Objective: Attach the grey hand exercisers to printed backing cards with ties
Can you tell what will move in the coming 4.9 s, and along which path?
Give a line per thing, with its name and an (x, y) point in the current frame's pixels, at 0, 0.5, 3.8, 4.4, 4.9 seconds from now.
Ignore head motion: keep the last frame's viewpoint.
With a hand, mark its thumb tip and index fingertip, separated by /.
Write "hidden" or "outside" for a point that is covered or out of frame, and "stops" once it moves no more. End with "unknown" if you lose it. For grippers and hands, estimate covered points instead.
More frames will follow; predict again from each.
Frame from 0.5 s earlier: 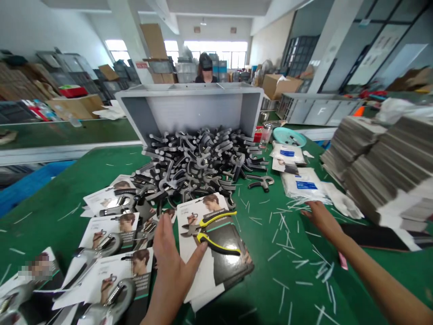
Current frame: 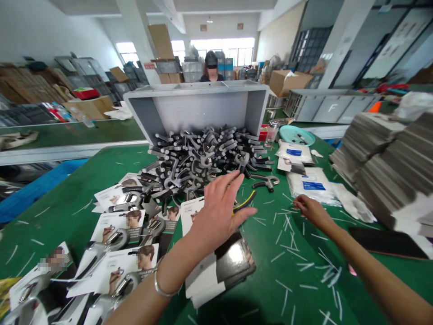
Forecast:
yellow and black cutting pliers: (245, 202) (257, 212) stops
printed backing card: (220, 248) (220, 248) (157, 265) (194, 242) (209, 228)
white zip tie: (292, 210) (271, 199) (172, 247) hidden hidden
white zip tie: hidden hidden hidden (283, 214) (295, 204)
left hand: (251, 209)/(245, 180) (175, 243)/(175, 232) (115, 263)/(150, 243) (179, 243)/(181, 230) (177, 251)/(177, 237)
right hand: (294, 202)/(296, 206) (269, 190)/(269, 193) (168, 254)/(169, 254) (284, 212)/(283, 212) (292, 202)/(295, 203)

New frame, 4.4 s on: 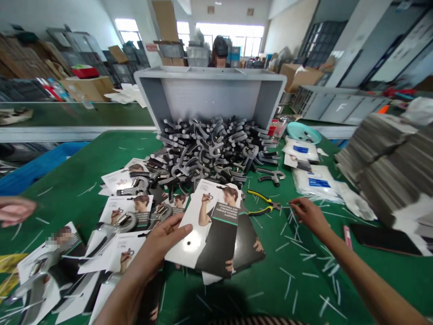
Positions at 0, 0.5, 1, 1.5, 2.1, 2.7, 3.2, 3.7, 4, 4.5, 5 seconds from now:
printed backing card: (208, 227) (221, 216) (214, 242) (206, 245) (204, 246) (202, 247) (201, 248) (202, 248) (201, 246) (197, 228) (223, 225)
white zip tie: (290, 208) (303, 199) (245, 164) (165, 217) (152, 233) (148, 234) (155, 235) (156, 235) (157, 236) (158, 237) (211, 249)
left hand: (196, 228)/(193, 216) (193, 235)/(190, 223) (163, 227)/(167, 221) (160, 230)/(166, 227) (180, 262)/(186, 250) (176, 255)/(182, 246) (178, 246)/(176, 237) (178, 246)/(176, 239) (168, 239)/(165, 228) (162, 218)/(166, 211) (213, 255)/(200, 230)
right hand: (292, 206)/(290, 206) (299, 197)/(301, 198) (241, 176)/(240, 176) (182, 211)/(182, 214) (181, 221)/(178, 221) (173, 225)/(173, 227) (179, 226)/(173, 232) (180, 229)/(173, 229) (175, 235)/(178, 234) (242, 180)/(235, 175) (262, 172)/(263, 168)

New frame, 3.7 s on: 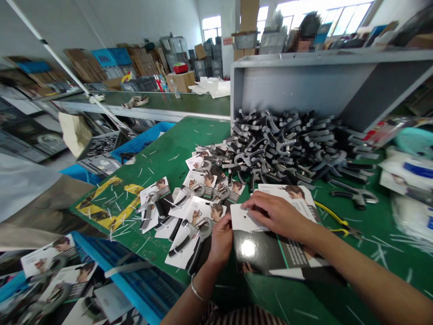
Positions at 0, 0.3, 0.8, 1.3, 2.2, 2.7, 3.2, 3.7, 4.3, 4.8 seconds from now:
printed backing card: (272, 237) (272, 235) (275, 217) (294, 225) (300, 230) (301, 235) stops
grey hand exerciser: (355, 195) (355, 195) (355, 195) (347, 191) (301, 215) (295, 227) stops
white zip tie: (246, 209) (251, 209) (260, 211) (294, 243) (290, 239) (300, 248) stops
left hand: (245, 225)/(242, 219) (241, 216)/(235, 205) (245, 196)/(242, 191) (282, 250)/(264, 220) (281, 217)/(285, 201) (301, 206)/(305, 208) (295, 214)/(299, 210) (292, 214)/(298, 214) (292, 214)/(298, 212) (290, 206)/(291, 210)
right hand: (252, 212)/(244, 209) (247, 215)/(248, 215) (333, 187)/(322, 178) (339, 185)/(342, 181) (318, 228)/(319, 219) (302, 226)/(301, 230) (305, 219)/(304, 227) (299, 221)/(301, 228) (300, 221)/(299, 227) (298, 216)/(295, 217)

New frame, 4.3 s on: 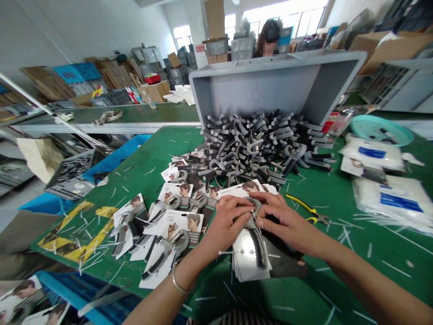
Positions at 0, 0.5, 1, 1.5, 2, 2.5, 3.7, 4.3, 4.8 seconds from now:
printed backing card: (257, 235) (257, 235) (246, 221) (248, 230) (245, 226) (243, 230) (250, 229) (250, 229) (250, 233)
grey hand exerciser: (256, 227) (256, 228) (248, 217) (248, 225) (242, 221) (243, 221) (249, 218) stops
white zip tie: (237, 253) (237, 253) (242, 254) (247, 255) (215, 242) (228, 246) (238, 245) (239, 247) (241, 247)
left hand: (251, 214)/(258, 211) (248, 208)/(249, 211) (270, 251)/(270, 254) (241, 252)/(238, 251) (216, 247)/(212, 226) (229, 239)/(235, 234) (239, 240)/(243, 240) (242, 243)/(247, 242) (243, 255)/(250, 245)
right hand: (257, 221)/(259, 227) (256, 216)/(255, 217) (253, 210)/(244, 199) (258, 261)/(255, 255) (244, 247)/(247, 250) (244, 239)/(248, 244) (247, 241)/(247, 243) (246, 239)/(244, 236) (247, 235)/(248, 242)

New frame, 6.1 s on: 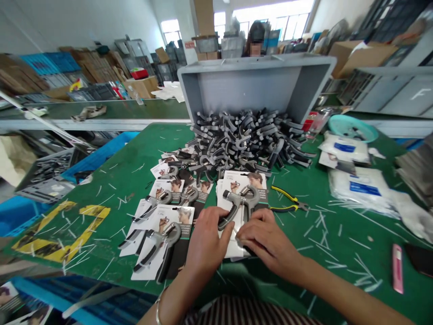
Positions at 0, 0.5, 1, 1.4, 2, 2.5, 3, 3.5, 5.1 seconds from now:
yellow and black cutting pliers: (290, 201) (278, 203) (290, 188) (288, 188) (308, 205) (263, 236) (259, 227) (259, 226) hidden
printed backing card: (244, 209) (243, 211) (225, 214) (220, 216) (214, 203) (222, 197) (223, 200) (225, 199) (196, 185)
grey hand exerciser: (241, 204) (241, 208) (223, 213) (220, 215) (217, 206) (227, 206) (227, 206) (230, 206) (201, 188)
white zip tie: (238, 233) (234, 235) (217, 241) (216, 243) (213, 244) (223, 237) (219, 242) (223, 241) (206, 217)
left hand: (229, 224)/(227, 217) (227, 216)/(227, 208) (211, 217)/(205, 205) (211, 216)/(210, 206) (208, 217)/(203, 201) (219, 220)/(212, 199) (221, 218)/(213, 194) (222, 216)/(217, 195) (198, 201)/(188, 186)
right hand: (247, 241)/(242, 244) (275, 196)/(273, 191) (283, 202)/(296, 187) (293, 197)/(292, 184) (305, 214)/(290, 210) (273, 262)/(262, 250) (262, 249)/(269, 249) (267, 247)/(259, 242) unknown

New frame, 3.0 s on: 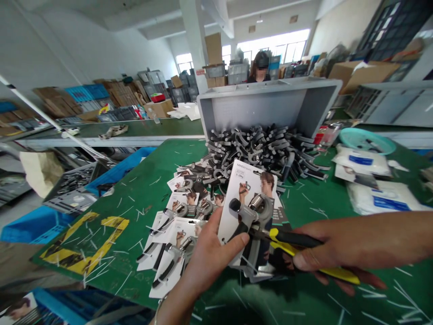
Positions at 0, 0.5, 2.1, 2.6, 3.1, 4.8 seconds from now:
yellow and black cutting pliers: (288, 242) (287, 239) hidden (252, 262) (256, 252) hidden
printed backing card: (248, 213) (249, 213) (221, 198) (210, 202) (213, 200) (227, 204)
grey hand exerciser: (252, 219) (254, 220) (227, 201) (219, 213) (224, 213) (234, 210)
white zip tie: (248, 256) (251, 256) (233, 230) (229, 235) (231, 233) (236, 238)
left hand: (249, 232)/(236, 207) (250, 229)/(240, 208) (227, 214)/(212, 199) (223, 226)/(204, 213) (225, 229)/(203, 213) (232, 221)/(218, 206)
right hand: (295, 265)/(300, 267) (300, 262)/(288, 259) unknown

